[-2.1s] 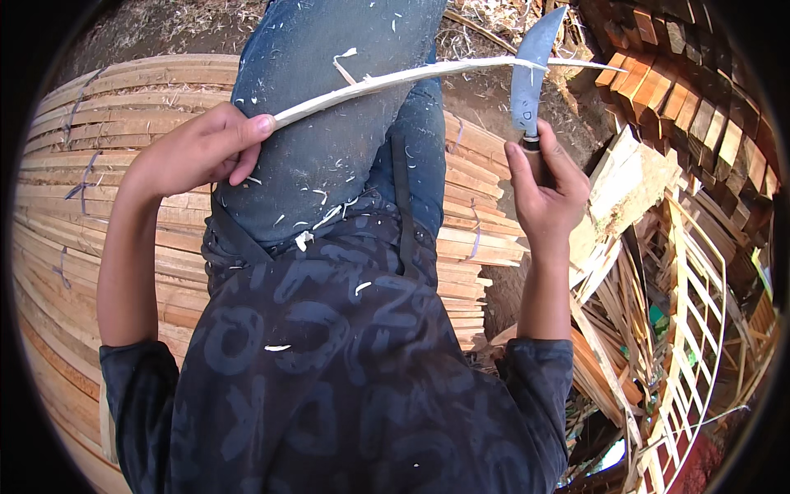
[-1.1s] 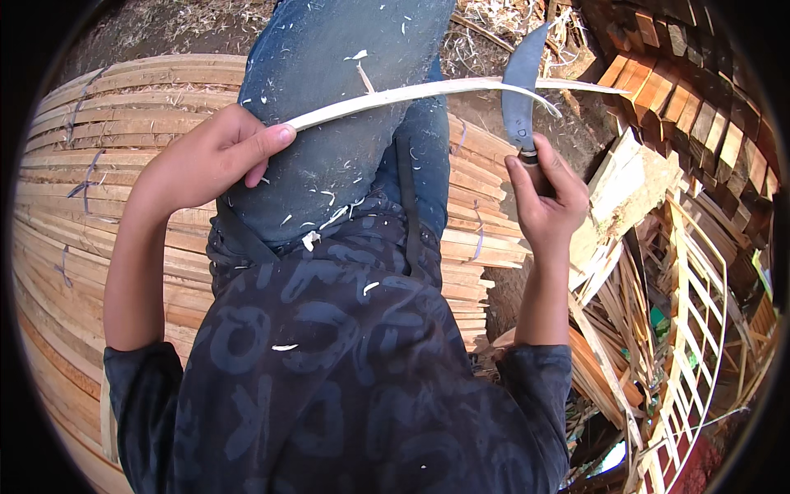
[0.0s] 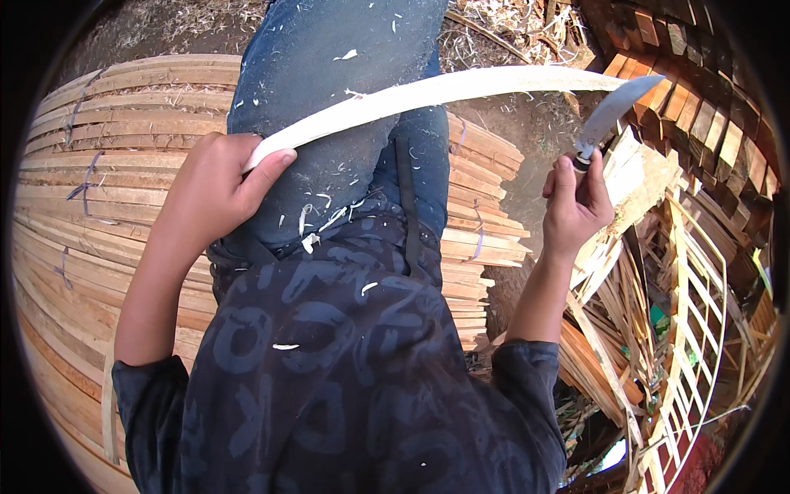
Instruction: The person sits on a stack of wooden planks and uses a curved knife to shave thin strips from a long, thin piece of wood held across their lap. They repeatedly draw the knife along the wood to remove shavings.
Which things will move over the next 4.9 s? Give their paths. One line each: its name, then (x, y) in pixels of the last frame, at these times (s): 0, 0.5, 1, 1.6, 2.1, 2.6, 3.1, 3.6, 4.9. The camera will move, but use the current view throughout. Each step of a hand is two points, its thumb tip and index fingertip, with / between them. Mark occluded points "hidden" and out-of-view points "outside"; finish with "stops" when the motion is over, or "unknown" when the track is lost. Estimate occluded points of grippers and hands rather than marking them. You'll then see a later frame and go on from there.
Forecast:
curved knife: (597, 126) (492, 127) (479, 134) (580, 120) (603, 133) (585, 116) (540, 110) (567, 112) (518, 113)
right hand: (545, 161)/(564, 142) (498, 174)/(509, 151) (497, 173)/(504, 152) (529, 161)/(546, 140) (543, 163)/(561, 142) (550, 152)/(567, 132) (530, 152)/(544, 129) (536, 148)/(557, 128) (517, 149)/(538, 126)

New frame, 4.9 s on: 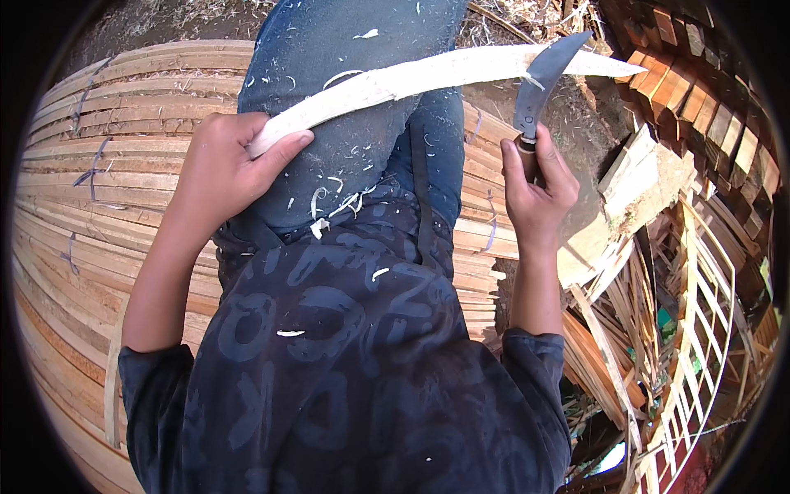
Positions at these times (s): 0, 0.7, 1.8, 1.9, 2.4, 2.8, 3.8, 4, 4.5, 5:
curved knife: (533, 101) (548, 93) (479, 108) (583, 106) (609, 114) (563, 110) (464, 156) (542, 126) (561, 117) (524, 123)
long pale tapered wood strip: (437, 72) (438, 70) (434, 73) (439, 77) (458, 63) (460, 64) (446, 81) (440, 81) (441, 81) (441, 90)
left hand: (302, 143)/(260, 157) (301, 140)/(257, 159) (293, 140)/(253, 163) (300, 139)/(257, 162) (298, 121)/(240, 164) (294, 121)/(233, 160) (299, 133)/(239, 171) (297, 137)/(240, 172) (298, 137)/(244, 172) (301, 144)/(246, 172)
right hand: (532, 138)/(554, 115) (536, 137)/(550, 117) (493, 142)/(502, 118) (514, 134)/(532, 116) (567, 143)/(586, 121) (553, 162)/(570, 132) (517, 188)/(526, 158) (545, 179)/(561, 150) (562, 170)/(577, 144) (535, 176)/(549, 143)

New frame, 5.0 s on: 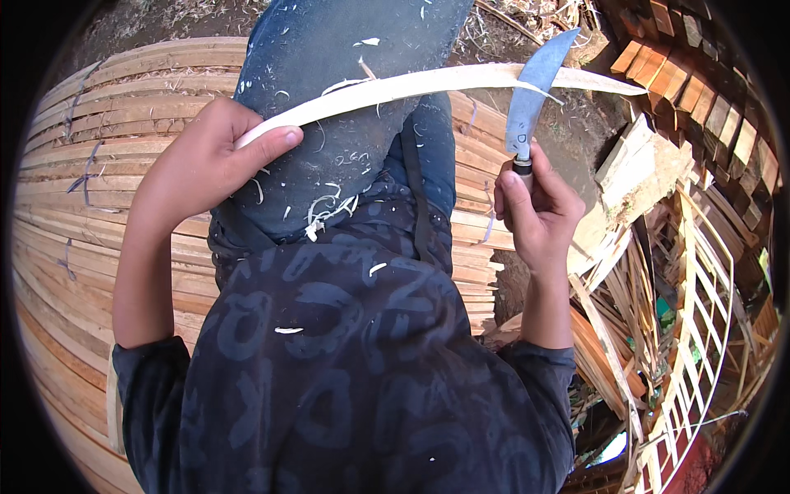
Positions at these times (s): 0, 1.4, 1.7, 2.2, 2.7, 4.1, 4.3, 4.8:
curved knife: (523, 114) (516, 115) (578, 114) (612, 122) (568, 109) (621, 133) (609, 127) (608, 134)
left hand: (293, 139)/(237, 169) (300, 157)/(248, 166) (304, 158)/(248, 166) (304, 157)/(251, 165) (301, 159)/(254, 165) (306, 160)/(253, 163) (305, 157)/(253, 163) (303, 164)/(247, 167)
right hand: (535, 167)/(550, 134) (526, 165)/(537, 136) (539, 162)/(551, 130) (547, 154)/(558, 124) (522, 168)/(536, 136) (553, 162)/(562, 134) (543, 162)/(554, 133) (538, 170)/(552, 139)

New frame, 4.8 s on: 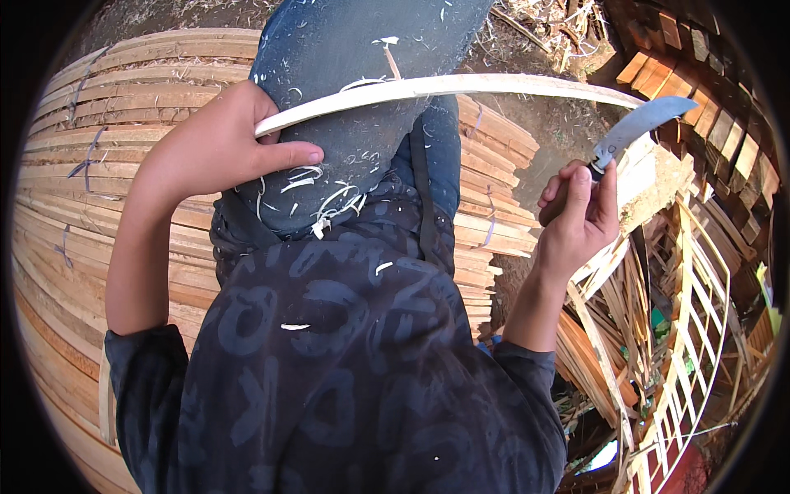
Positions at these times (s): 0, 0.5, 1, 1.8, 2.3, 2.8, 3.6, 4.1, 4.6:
curved knife: (615, 141) (609, 125) (550, 114) (571, 116) (656, 174) (598, 105) (513, 99) (636, 143) (543, 114)
long pale tapered wood strip: (454, 84) (459, 79) (463, 83) (459, 78) (467, 54) (467, 64) (465, 57) (472, 77) (427, 73)
left hand: (311, 158)/(254, 160) (307, 162)/(250, 164) (312, 160)/(255, 168) (307, 163)/(252, 167) (309, 160)/(250, 166) (308, 160)/(249, 166) (303, 161)/(245, 166) (309, 157)/(257, 165) (272, 157)/(245, 160)
right hand: (545, 174)/(560, 144) (586, 164)/(596, 135) (545, 162)/(558, 138) (542, 158)/(557, 127) (631, 183)/(641, 159) (584, 155)/(594, 125) (531, 148)/(536, 117) (605, 164)/(608, 135) (505, 163)/(532, 133)

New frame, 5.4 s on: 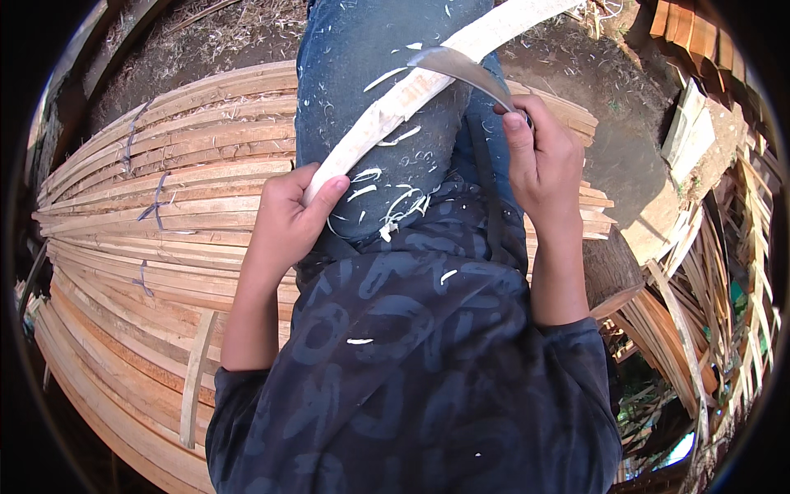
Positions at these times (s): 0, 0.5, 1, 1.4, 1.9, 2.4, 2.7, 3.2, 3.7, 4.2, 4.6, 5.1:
curved knife: (484, 82) (464, 60) (486, 35) (480, 45) (561, 92) (596, 83) (624, 81) (601, 96) (549, 129) (503, 146) (596, 101) (590, 102)
long pale tapered wood strip: (426, 82) (405, 78) (407, 68) (413, 67) (449, 48) (466, 62) (471, 71) (484, 85) (481, 87) (475, 84) (482, 79) (484, 85)
left hand: (343, 178)/(331, 198) (342, 171)/(334, 184) (347, 164)/(337, 187) (350, 162)/(332, 189) (347, 163)/(330, 188) (351, 163)/(324, 186) (348, 163)/(317, 186) (350, 164)/(314, 186) (354, 167)/(319, 188) (356, 168)/(323, 186) (349, 167)/(309, 189) (353, 168)/(315, 186)
right hand: (497, 113)/(507, 108) (470, 88)/(516, 101) (494, 56)/(539, 70) (470, 89)/(485, 106) (547, 124)/(568, 121) (633, 123)/(612, 104) (623, 116)/(604, 100) (601, 135)/(587, 112) (571, 157)/(556, 136) (549, 168)/(540, 143) (638, 142)/(614, 116) (624, 131)/(608, 109)

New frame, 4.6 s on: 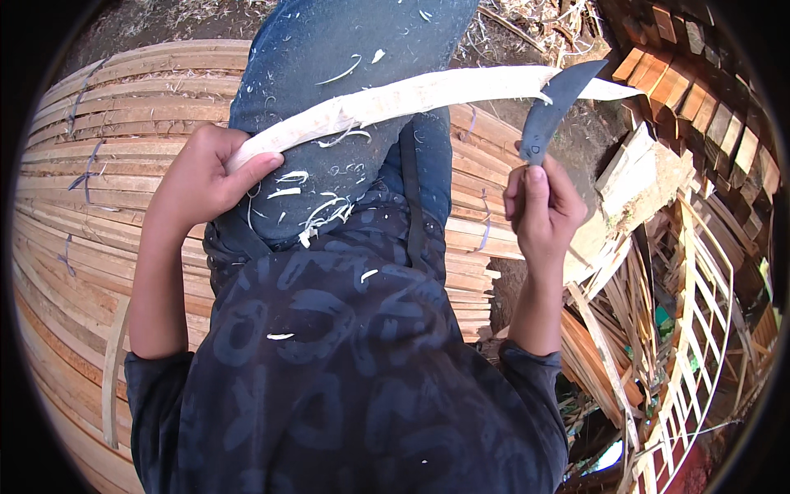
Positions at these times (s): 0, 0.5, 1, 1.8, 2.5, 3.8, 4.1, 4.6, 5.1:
curved knife: (541, 128) (534, 128) (520, 138) (618, 146) (592, 146) (452, 156) (499, 143) (528, 135) (540, 137)
long pale tapered wood strip: (427, 90) (428, 96) (428, 98) (426, 104) (420, 106) (420, 100) (420, 102) (423, 107) (424, 108)
right hand: (577, 173)/(556, 145) (565, 161)/(551, 137) (543, 171)/(533, 147) (555, 168)/(538, 147) (545, 172)/(533, 149) (510, 178)/(491, 150) (510, 175)/(498, 152) (537, 168)/(523, 140) (532, 172)/(522, 143)

